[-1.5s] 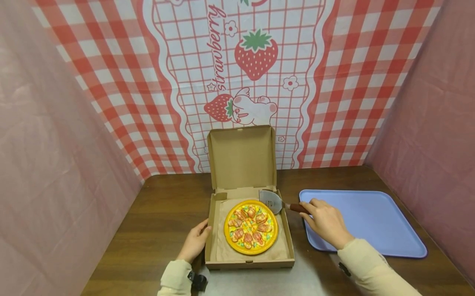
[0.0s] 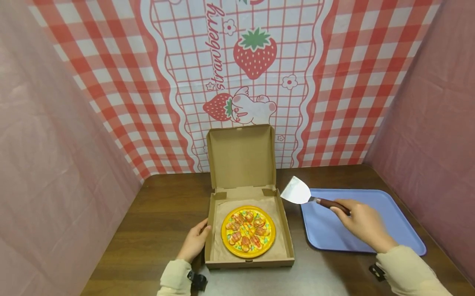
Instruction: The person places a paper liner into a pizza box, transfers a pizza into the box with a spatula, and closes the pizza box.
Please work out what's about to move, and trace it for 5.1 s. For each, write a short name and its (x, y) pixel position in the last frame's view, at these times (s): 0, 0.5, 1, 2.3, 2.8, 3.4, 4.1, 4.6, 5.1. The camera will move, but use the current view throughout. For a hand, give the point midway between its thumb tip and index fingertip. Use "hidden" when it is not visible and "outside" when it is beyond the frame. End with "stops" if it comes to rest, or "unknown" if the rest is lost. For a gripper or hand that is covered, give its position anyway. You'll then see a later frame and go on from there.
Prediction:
metal spatula with wooden handle: (315, 200) (358, 205) (389, 222) (394, 230) stops
right hand: (335, 205) (378, 214) (413, 231) (415, 224) (333, 182) (286, 170) (275, 175) (278, 170) (282, 167)

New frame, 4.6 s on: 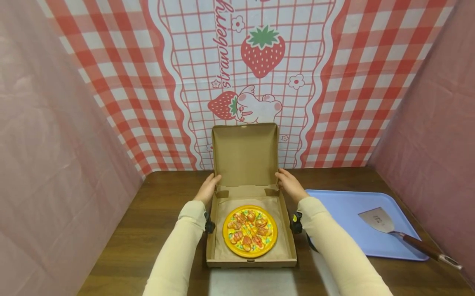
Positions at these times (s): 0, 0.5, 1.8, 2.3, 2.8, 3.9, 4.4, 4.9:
cardboard pizza box: (248, 195) (248, 196) (248, 207) (249, 217) (250, 219) (249, 222) stops
left hand: (221, 174) (218, 172) (212, 180) (213, 187) (215, 197) (218, 222) (220, 227) (220, 231)
right hand: (282, 170) (286, 167) (288, 173) (289, 183) (290, 191) (290, 216) (288, 225) (287, 231)

